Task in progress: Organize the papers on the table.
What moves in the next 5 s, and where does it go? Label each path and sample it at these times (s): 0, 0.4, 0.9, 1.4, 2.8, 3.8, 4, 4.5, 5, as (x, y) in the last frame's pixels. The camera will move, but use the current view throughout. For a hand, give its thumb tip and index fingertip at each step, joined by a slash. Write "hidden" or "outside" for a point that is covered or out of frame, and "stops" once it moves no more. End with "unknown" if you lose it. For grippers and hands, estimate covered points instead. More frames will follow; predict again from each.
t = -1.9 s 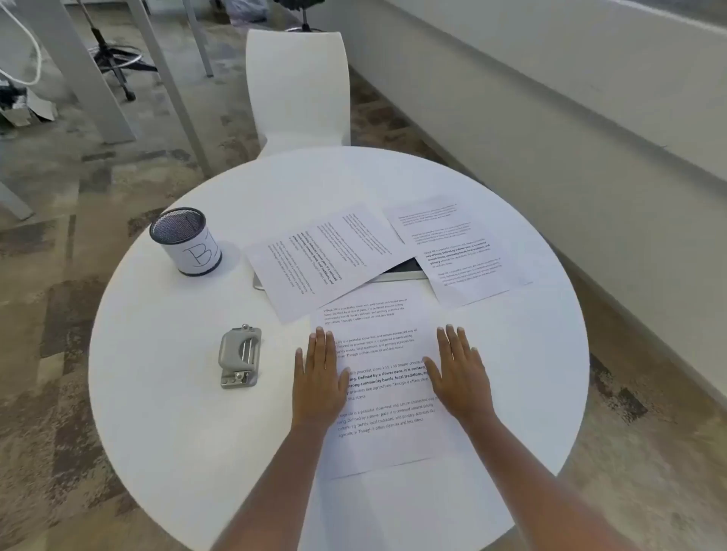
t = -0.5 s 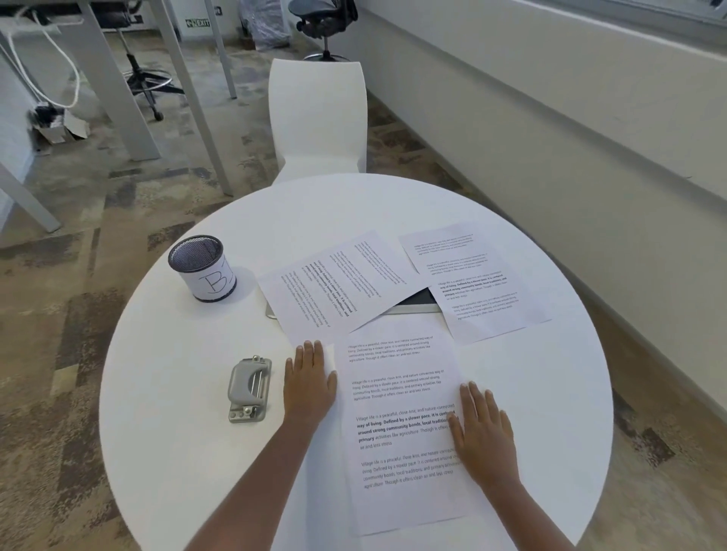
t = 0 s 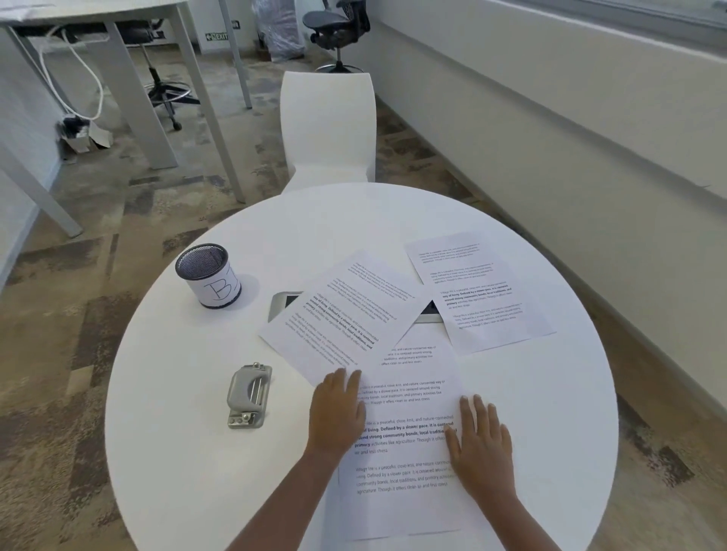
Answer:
printed paper sheet: (475, 291) (475, 291) (475, 291) (475, 291) (479, 288) (516, 333) (518, 335) stops
printed paper sheet: (346, 319) (342, 323) (350, 360) (388, 375) (376, 373) stops
left hand: (361, 417)/(354, 396) (357, 404)/(339, 369) (375, 477)/(393, 412) (386, 460)/(371, 414) (371, 478)/(337, 447) (357, 414)/(322, 378) stops
right hand: (454, 415)/(466, 424) (447, 420)/(466, 433) (453, 418)/(469, 423) (439, 430)/(444, 407) (455, 350)/(470, 340) (473, 394)/(459, 371) (464, 422)/(467, 393) (467, 420)/(478, 411) (478, 398)/(474, 392)

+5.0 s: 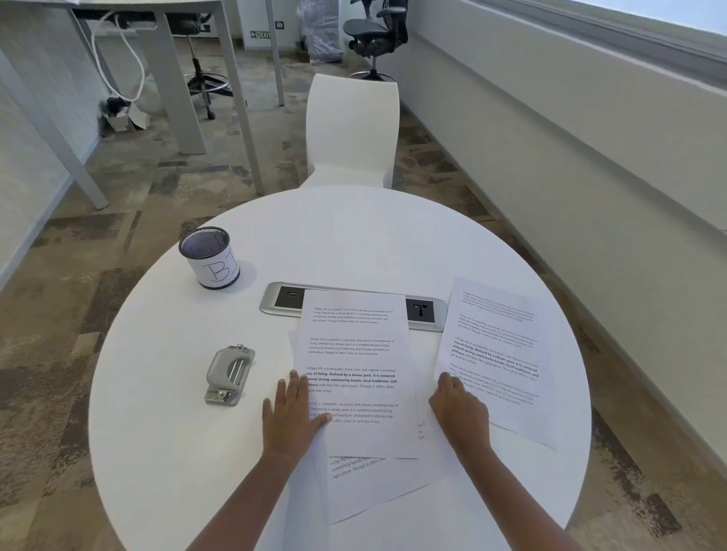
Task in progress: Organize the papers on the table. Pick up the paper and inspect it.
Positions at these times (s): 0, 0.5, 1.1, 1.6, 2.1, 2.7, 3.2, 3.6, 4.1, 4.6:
printed paper sheet: (496, 356) (387, 380) (379, 367) (369, 366) (373, 361) (372, 273) (365, 307) (368, 334) (406, 324) (372, 335)
printed paper sheet: (357, 369) (357, 369) (310, 364) (311, 364) (308, 342) hidden hidden hidden hidden hidden
printed paper sheet: (375, 481) (375, 481) (375, 481) (372, 483) (357, 484) hidden hidden hidden hidden hidden
left hand: (330, 410)/(301, 373) (306, 391)/(301, 374) (306, 389)/(288, 394) (337, 382)/(320, 391) (321, 379)/(324, 361) (323, 281)/(308, 261) (315, 288)/(315, 281) (322, 314)/(304, 293) (309, 280)/(254, 203) (303, 291)/(305, 288)
right hand: (449, 408)/(445, 402) (335, 457)/(327, 444) (423, 389)/(455, 381) (391, 411)/(417, 385) (420, 387)/(439, 376) (415, 306)/(425, 290) (414, 313)/(421, 295) (421, 363)/(416, 362) (481, 310)/(469, 313) (475, 330)/(473, 332)

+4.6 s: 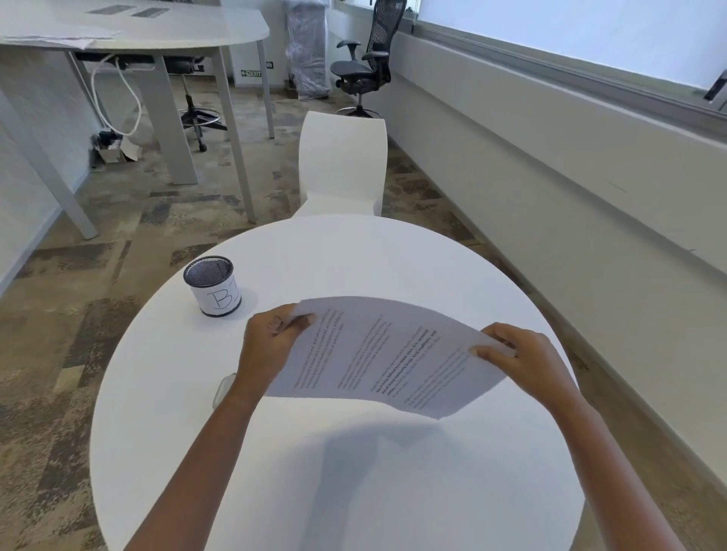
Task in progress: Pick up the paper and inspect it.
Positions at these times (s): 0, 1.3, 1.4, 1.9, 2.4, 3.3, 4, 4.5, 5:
printed paper sheet: (381, 356) (387, 374) (387, 378) (368, 352) (396, 383) (390, 344) (352, 349) (383, 376) (385, 349)
left hand: (315, 315)/(316, 312) (305, 380)/(309, 370) (306, 377)/(311, 367) (306, 378)/(309, 369) (313, 394)/(314, 383) (329, 358)/(334, 341) (313, 372)/(315, 364) (275, 374)/(279, 365) (301, 358)/(303, 342)
right hand: (477, 348)/(475, 350) (455, 406)/(452, 401) (460, 403)/(461, 413) (448, 396)/(422, 400) (435, 413)/(436, 393) (437, 387)/(430, 369) (427, 420)/(428, 414) (453, 417)/(451, 400) (464, 389)/(458, 378)

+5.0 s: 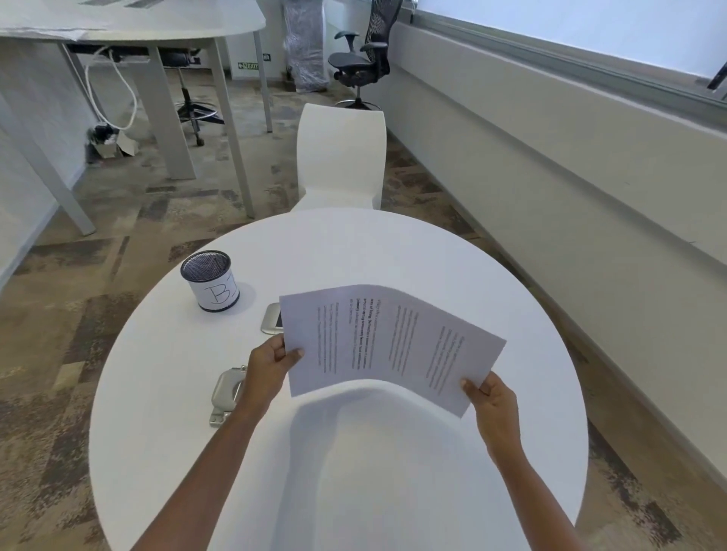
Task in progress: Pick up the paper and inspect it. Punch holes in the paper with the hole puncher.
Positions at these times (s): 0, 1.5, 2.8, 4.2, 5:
printed paper sheet: (384, 343) (401, 378) (383, 416) (382, 406) (384, 404)
gray metal hole puncher: (228, 394) (228, 394) (251, 394) (301, 391) (303, 397)
left hand: (300, 353)/(301, 336) (331, 409)/(331, 408) (252, 389)/(242, 392) (303, 382)/(305, 379) (305, 389)/(310, 391)
right hand: (463, 383)/(458, 372) (442, 409)/(440, 394) (428, 434)/(425, 420) (434, 417)/(431, 405) (435, 414)/(434, 402)

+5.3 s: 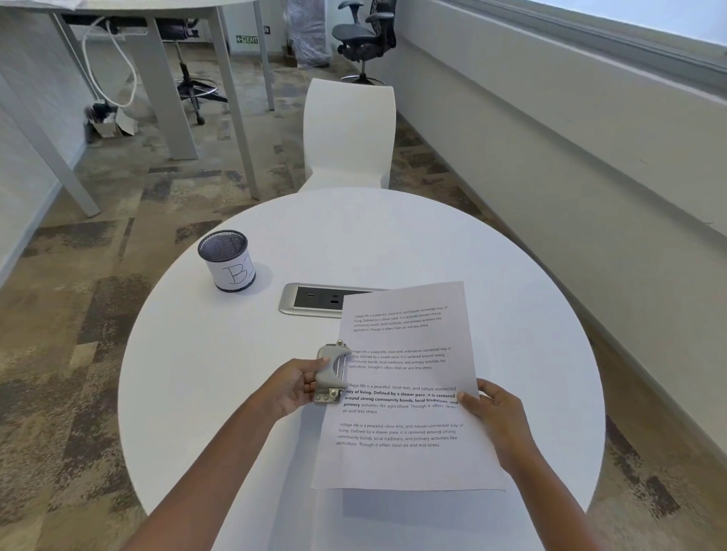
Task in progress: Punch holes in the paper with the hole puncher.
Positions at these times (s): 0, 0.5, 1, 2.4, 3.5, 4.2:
printed paper sheet: (407, 384) (412, 386) (410, 391) (412, 385) (450, 391) (447, 397)
gray metal hole puncher: (331, 373) (334, 370) (337, 378) (344, 365) (272, 359) (272, 355)
left hand: (329, 366)/(332, 371) (333, 364)/(336, 370) (336, 371)/(336, 379) (347, 363)/(348, 364) (270, 353)/(271, 353) (272, 355)/(255, 357)
right hand: (458, 397)/(456, 384) (462, 400)/(458, 387) (461, 408)/(456, 393) (462, 399)/(460, 385) (500, 412)/(500, 399) (495, 417)/(493, 403)

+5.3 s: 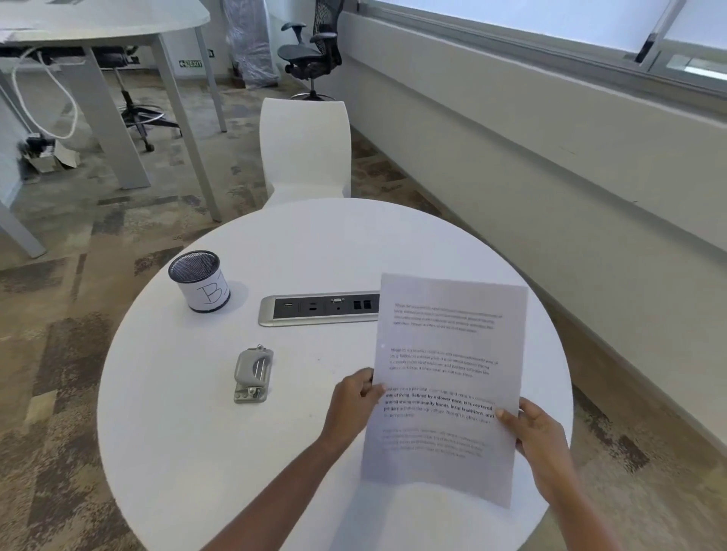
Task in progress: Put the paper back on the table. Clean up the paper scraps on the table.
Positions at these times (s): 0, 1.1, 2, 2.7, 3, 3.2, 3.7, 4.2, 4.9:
printed paper sheet: (446, 384) (475, 357) (475, 384) stops
left hand: (382, 384)/(380, 390) (422, 368)/(420, 370) (423, 390)/(413, 374) (354, 404)/(358, 377) (268, 388)/(274, 374) (228, 387)/(232, 370) (194, 382)/(199, 379) (192, 377)/(201, 368) (193, 374)/(203, 367)
right hand: (491, 403)/(491, 396) (533, 379)/(527, 372) (526, 400)/(530, 378) (461, 384)/(455, 375) (388, 380)/(380, 377) (356, 374)/(352, 371) (337, 372)/(341, 371) (341, 371)/(341, 376) (326, 363)/(323, 365)

